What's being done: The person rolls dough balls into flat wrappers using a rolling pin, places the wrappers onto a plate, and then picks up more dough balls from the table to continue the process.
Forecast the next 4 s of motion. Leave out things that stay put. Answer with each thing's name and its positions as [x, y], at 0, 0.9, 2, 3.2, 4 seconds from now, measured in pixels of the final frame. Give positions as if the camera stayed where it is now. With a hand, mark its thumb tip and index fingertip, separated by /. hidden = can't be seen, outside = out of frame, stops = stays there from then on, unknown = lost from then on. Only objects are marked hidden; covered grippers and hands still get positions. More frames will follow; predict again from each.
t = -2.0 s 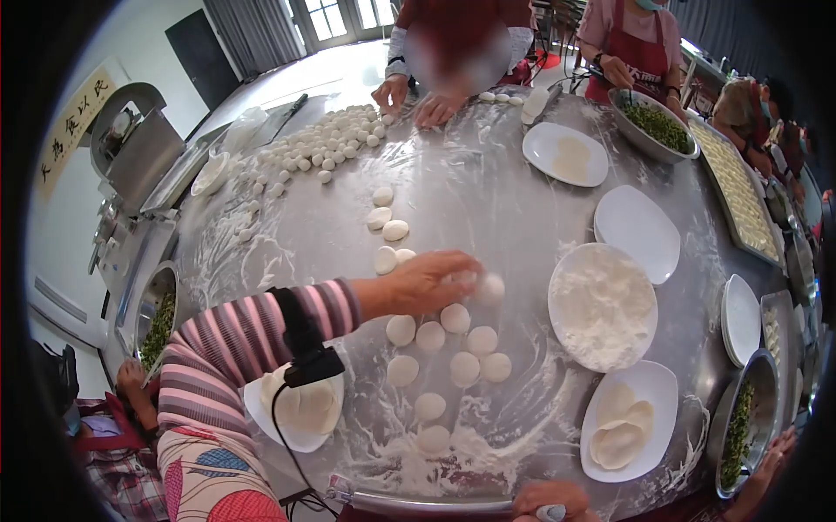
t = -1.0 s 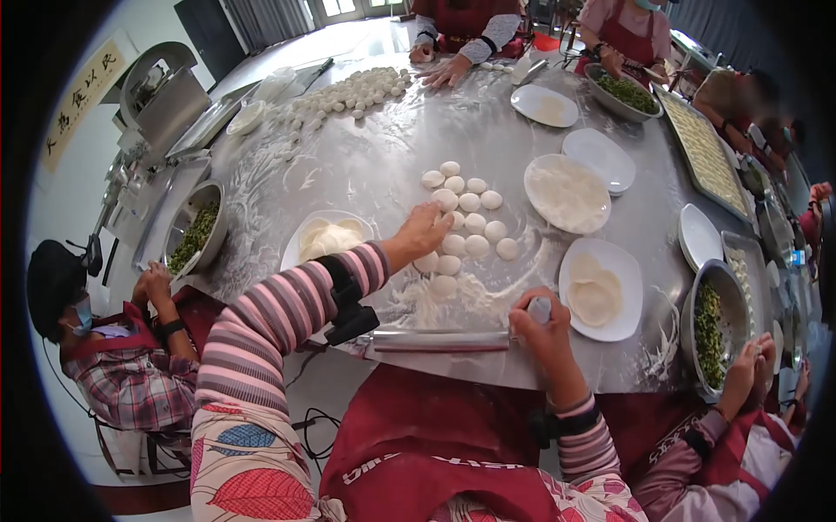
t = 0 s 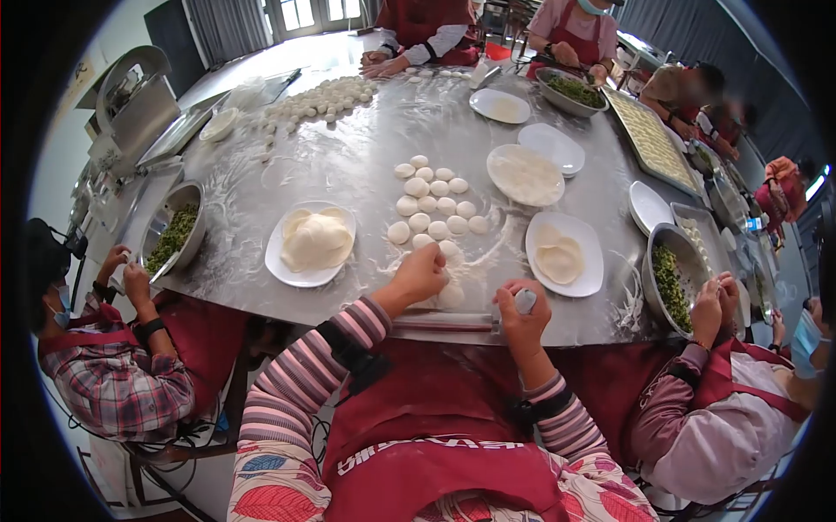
metal rolling pin with handle: [444, 322] [449, 301] [445, 292] [450, 304] [444, 313]
round piece of dough: [451, 295] hidden [462, 272] [464, 283] [457, 293]
left hand: [450, 274]/[438, 271] [456, 285]/[451, 283] [452, 278]/[449, 273] [454, 280]/[451, 277] [448, 285]/[446, 281]
right hand: [501, 288]/[512, 289] [496, 255]/[508, 255] [485, 232]/[501, 226] [495, 249]/[512, 243] [500, 263]/[514, 257]

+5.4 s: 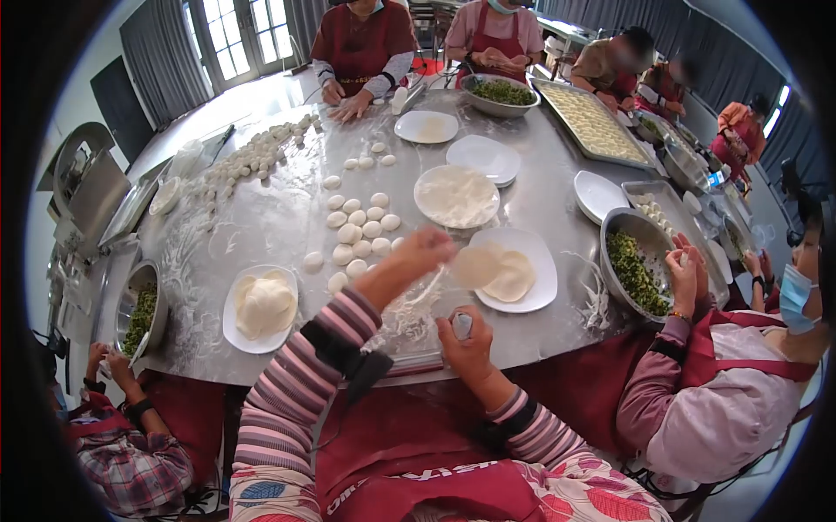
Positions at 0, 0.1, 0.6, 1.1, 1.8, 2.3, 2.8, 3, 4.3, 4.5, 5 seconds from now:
metal rolling pin with handle: [411, 364] [409, 366] [384, 374] [382, 353] [384, 365] [388, 366] [387, 365] [385, 367] [388, 342] [390, 369] [388, 358]
round piece of dough: [475, 266] [503, 281] stops
round piece of dough: [338, 283] [338, 284] [334, 289] [391, 326] [404, 336] [404, 336] [404, 336] [404, 336] [405, 337] [405, 338] [403, 328]
left hand: [451, 248]/[449, 247] [406, 241]/[400, 227] [333, 286]/[337, 284] [388, 326]/[385, 322] [367, 290]/[366, 288] [375, 322]/[370, 316] [379, 321]/[377, 315] [374, 321]/[368, 317] [398, 320]/[396, 316] [389, 322]/[388, 319] [397, 328]/[395, 324]
right hand: [439, 320]/[455, 317] [439, 321]/[455, 318] [440, 326]/[455, 322] [421, 294]/[436, 292] [441, 312]/[453, 309] [441, 318]/[454, 315] [444, 314]/[454, 316] [444, 313]/[453, 316] [421, 279]/[435, 272] [438, 317]/[454, 310] [433, 292]/[448, 286]

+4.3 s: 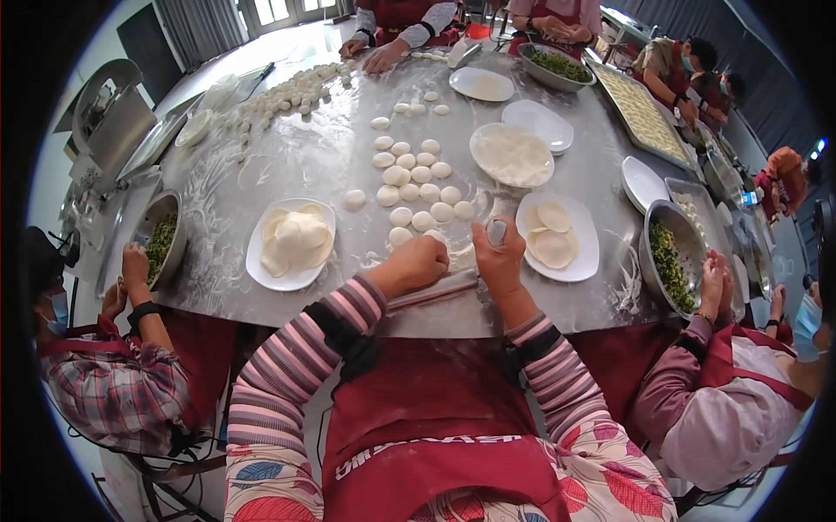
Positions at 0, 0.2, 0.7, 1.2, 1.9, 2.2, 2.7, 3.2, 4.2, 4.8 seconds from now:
metal rolling pin with handle: [431, 291] [430, 319] [429, 308] [431, 289] [430, 322] [429, 311] [430, 326] [447, 324] [431, 296] [430, 319]
round piece of dough: [447, 289] [447, 289] [447, 278] [454, 265] [450, 285] [446, 283] [442, 282] [510, 251] hidden [552, 247]
round piece of dough: [464, 210] [464, 210] [464, 210] [464, 210] [464, 210] [464, 210] [464, 210] [460, 229] [451, 271] [445, 289]
left hand: [442, 269]/[439, 265] [432, 270]/[431, 268] [440, 278]/[438, 274] [448, 269]/[441, 266] [436, 274]/[438, 273] [440, 266]/[433, 266] [435, 264]/[426, 262] [516, 237]/[511, 231] [438, 269]/[435, 265] [432, 276]/[429, 273]
right hand: [475, 229]/[491, 225] [488, 271]/[505, 266] [486, 244]/[503, 240] [474, 224]/[490, 216] [489, 273]/[506, 265] [488, 257]/[505, 252] [491, 277]/[506, 273] [492, 281]/[508, 281] [485, 235]/[493, 236] [495, 263]/[508, 259]

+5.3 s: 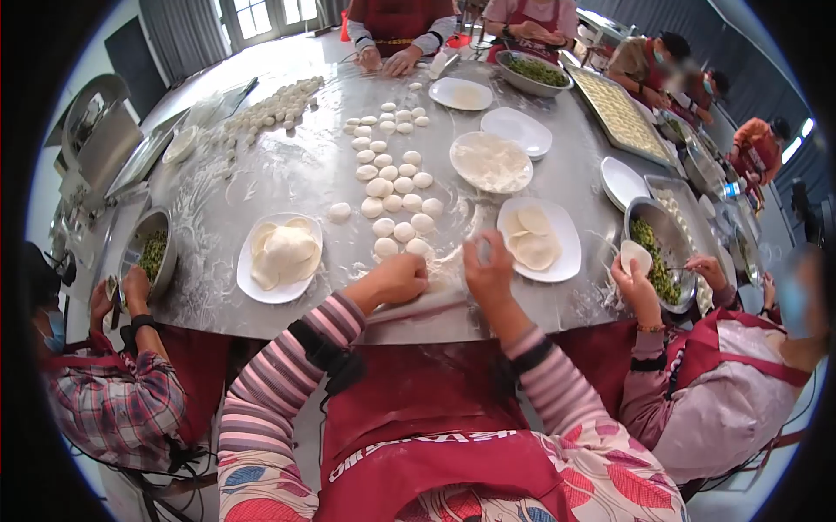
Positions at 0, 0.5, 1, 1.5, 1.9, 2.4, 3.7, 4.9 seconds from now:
metal rolling pin with handle: [418, 307] [419, 300] [421, 297] [423, 308] [422, 300] [419, 313] [423, 325] [414, 325]
round piece of dough: [438, 278] [442, 269] [446, 267] [438, 282] [445, 276] [436, 288] [536, 246] [536, 246]
round piece of dough: [422, 223] [422, 223] [422, 223] [422, 223] [422, 223] [422, 223] [430, 247] [433, 294]
left hand: [426, 288]/[422, 285] [428, 271]/[425, 270] [431, 267]/[427, 269] [429, 275]/[428, 270] [430, 273]/[429, 268] [421, 277]/[420, 276] [439, 259]/[433, 251] [419, 286]/[417, 285]
right hand: [469, 243]/[480, 237] [460, 228]/[471, 223] [460, 229]/[470, 223] [469, 244]/[481, 239] [467, 237]/[478, 231] [473, 252]/[484, 247] [477, 284]/[491, 280] [474, 267]/[487, 258]

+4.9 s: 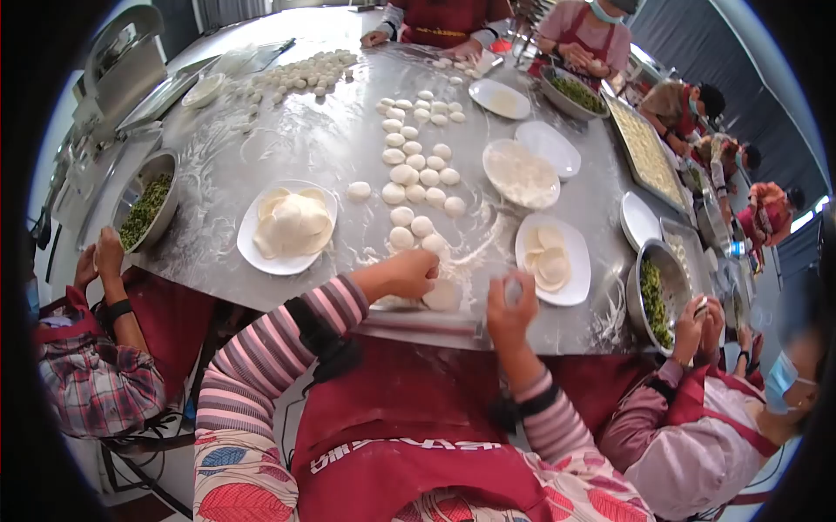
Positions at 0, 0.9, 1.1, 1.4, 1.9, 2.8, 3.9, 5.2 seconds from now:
metal rolling pin with handle: [422, 325] [429, 294] [424, 323] [433, 297] [431, 312] [453, 338] [428, 300] [423, 319]
round piece of dough: [441, 295] [450, 272] [441, 291] [455, 270] [443, 289] [550, 268] stops
round piece of dough: [434, 244] [434, 244] [434, 244] [434, 244] [434, 244] hidden [453, 273] [441, 292]
left hand: [431, 286]/[429, 284] [438, 271]/[432, 265] [433, 281]/[429, 277] [444, 275]/[439, 273] [438, 276]/[437, 275] [456, 245]/[457, 233] [447, 276]/[444, 275] [437, 284]/[433, 278]
right hand: [494, 278]/[510, 272] [485, 230]/[498, 225] [499, 271]/[511, 268] [486, 238]/[500, 231] [495, 262]/[509, 258] [498, 304]/[515, 302] [488, 243]/[497, 240] [495, 266]/[506, 266]

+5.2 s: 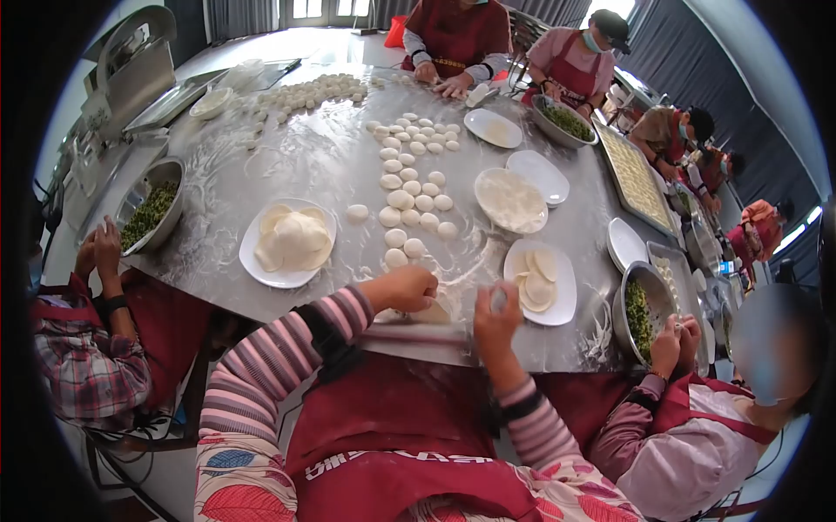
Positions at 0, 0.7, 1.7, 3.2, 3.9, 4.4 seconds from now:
metal rolling pin with handle: [415, 334] [422, 316] [419, 336] [420, 345] [420, 308] [418, 320]
round piece of dough: [432, 311] [449, 292] [431, 312] [555, 306] stops
round piece of dough: [414, 247] [414, 247] [414, 247] [426, 294] [443, 293] [437, 298]
right hand: [483, 286]/[494, 285] [479, 267]/[490, 263] [483, 295]/[494, 292] [487, 312]/[500, 313] [471, 256]/[484, 249] [479, 266]/[491, 262]

